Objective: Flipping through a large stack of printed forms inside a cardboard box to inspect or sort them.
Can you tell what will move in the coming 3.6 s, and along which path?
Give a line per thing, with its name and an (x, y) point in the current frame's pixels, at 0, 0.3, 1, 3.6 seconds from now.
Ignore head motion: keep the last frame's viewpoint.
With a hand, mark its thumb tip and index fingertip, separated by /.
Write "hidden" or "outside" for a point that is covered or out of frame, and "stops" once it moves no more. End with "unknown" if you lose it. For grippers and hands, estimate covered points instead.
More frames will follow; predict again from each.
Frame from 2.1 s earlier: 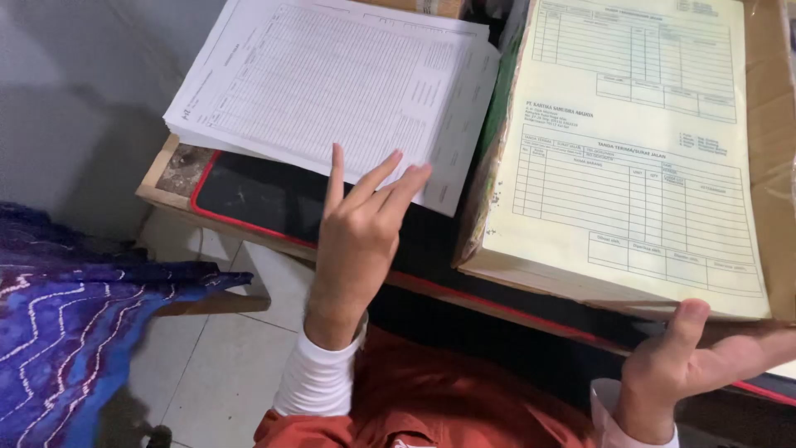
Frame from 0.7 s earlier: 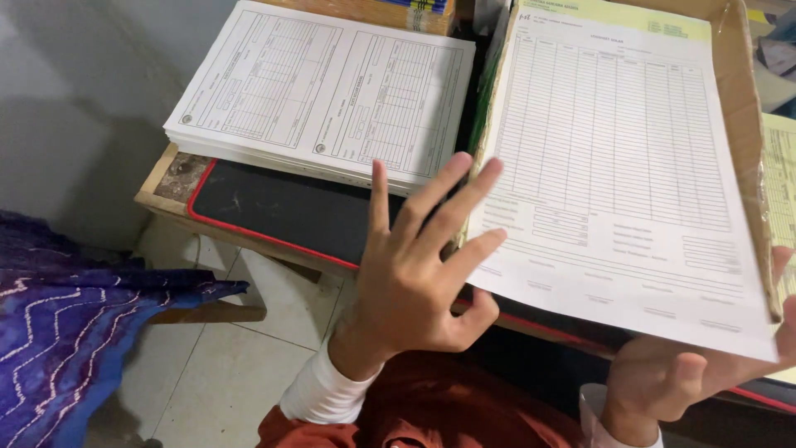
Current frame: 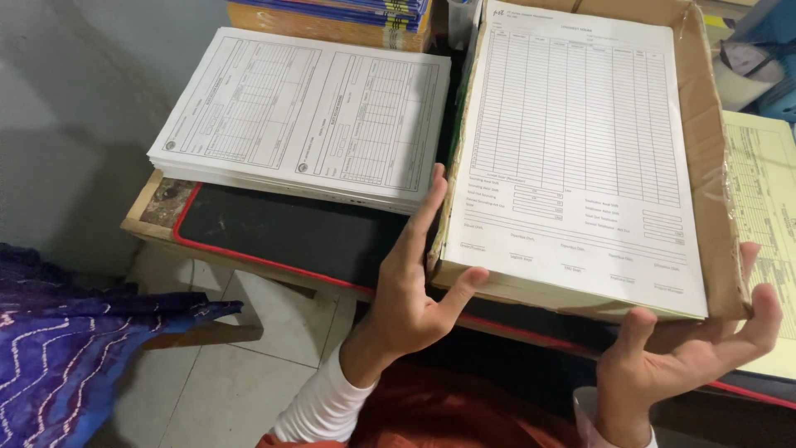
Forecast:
pale blue grid time sheet: hidden hidden outside (762, 242)
left hand: (484, 269)/(441, 186) (479, 269)/(444, 190) (474, 265)/(444, 192) (480, 298)/(446, 210)
right hand: (645, 308)/(760, 291) (648, 309)/(743, 290) (661, 303)/(737, 287) (786, 436)/(743, 351)

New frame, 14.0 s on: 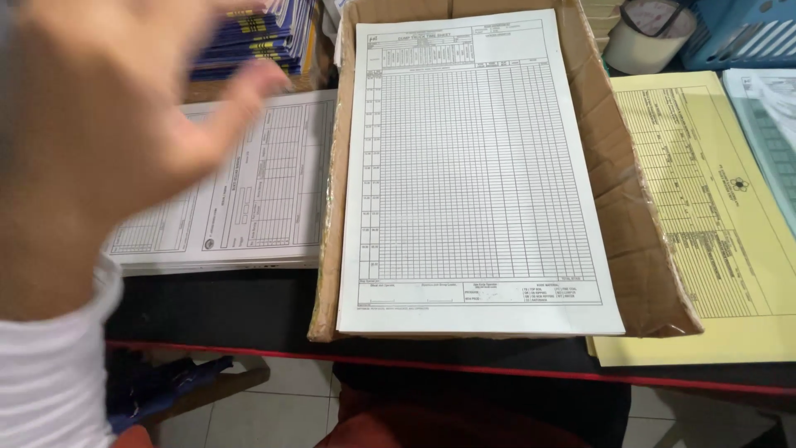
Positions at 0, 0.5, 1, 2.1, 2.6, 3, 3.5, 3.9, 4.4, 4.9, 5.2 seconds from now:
yellow form with flower logo: (703, 212) (703, 212) (703, 212) (744, 229) (484, 335) (465, 259) (467, 227) (459, 203) (413, 219) stops
white two-part goods receipt form: (243, 193) (243, 193) (243, 193) (243, 193) (243, 193) (243, 193) (243, 193) (243, 193) (243, 193) (205, 215) (381, 267)
left hand: (273, 67)/(252, 5) (378, 342)/(371, 294) (366, 334)/(369, 307) (346, 355)/(350, 312) (375, 403)/(400, 381) (383, 366)/(400, 344) (423, 377)/(348, 255) (390, 312)/(346, 251) (317, 269)/(308, 213) (180, 287)/(222, 274) (408, 372)/(414, 371)

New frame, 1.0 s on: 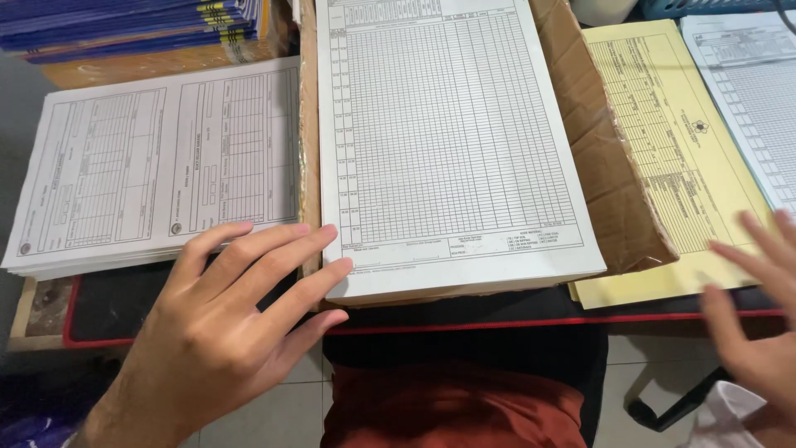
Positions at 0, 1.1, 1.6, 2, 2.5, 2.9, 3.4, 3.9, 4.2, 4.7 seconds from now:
yellow form with flower logo: (672, 156) (701, 160) (445, 248) (426, 186) (430, 161) (419, 137) (370, 153) stops
white two-part goods receipt form: (164, 164) (164, 164) (164, 164) (164, 164) (164, 164) (164, 164) (164, 164) (148, 189) (341, 224) (459, 164)
left hand: (341, 299)/(341, 270) (321, 321)/(320, 276) (352, 358)/(377, 334) (357, 322)/(375, 301) (404, 336)/(312, 216) (365, 275)/(311, 215) (286, 244)/(269, 184) (129, 268)/(176, 249) (383, 323)/(390, 324) (414, 299)/(410, 300)
right hand: (712, 286)/(712, 245) (736, 347)/(778, 355) (451, 366)/(443, 333) (487, 333)/(509, 269) (552, 296)/(631, 184) (542, 258)/(614, 172) (542, 258)/(614, 176) (542, 253)/(612, 175) (623, 224)/(655, 180) (542, 290)/(553, 294)

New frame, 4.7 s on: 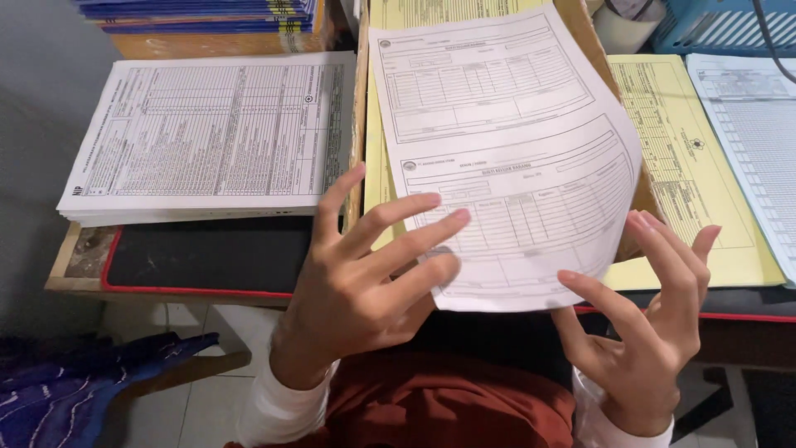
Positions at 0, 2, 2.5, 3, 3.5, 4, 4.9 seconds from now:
white two-part goods receipt form: (498, 156) (476, 119) (476, 119) (476, 119) (476, 119) hidden hidden
pale blue grid time sheet: (752, 149) (752, 149) (693, 157) (626, 165) (492, 140) (481, 145) (488, 126)
left hand: (453, 265)/(445, 269) (416, 255)/(368, 189) (414, 257)/(368, 186) (415, 262)/(370, 189) (410, 294)/(318, 184) (415, 300)/(319, 184) (396, 265)/(355, 187)

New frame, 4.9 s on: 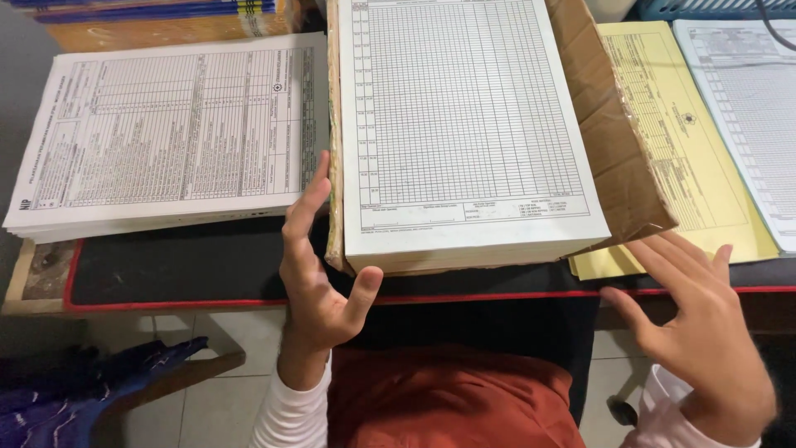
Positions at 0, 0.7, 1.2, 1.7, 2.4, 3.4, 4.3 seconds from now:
yellow form with flower logo: (682, 143) (680, 148) hidden (482, 142) (456, 113) (422, 129) (422, 129)
white densely printed NP form: (177, 128) (177, 128) (177, 128) (177, 128) (177, 128) (168, 172) (347, 207)
left hand: (377, 269)/(326, 186) (371, 276)/(326, 185) (380, 285)/(329, 191) (392, 304)/(321, 193) (387, 255)/(341, 194) (277, 235)/(284, 223) (457, 312)/(482, 295)

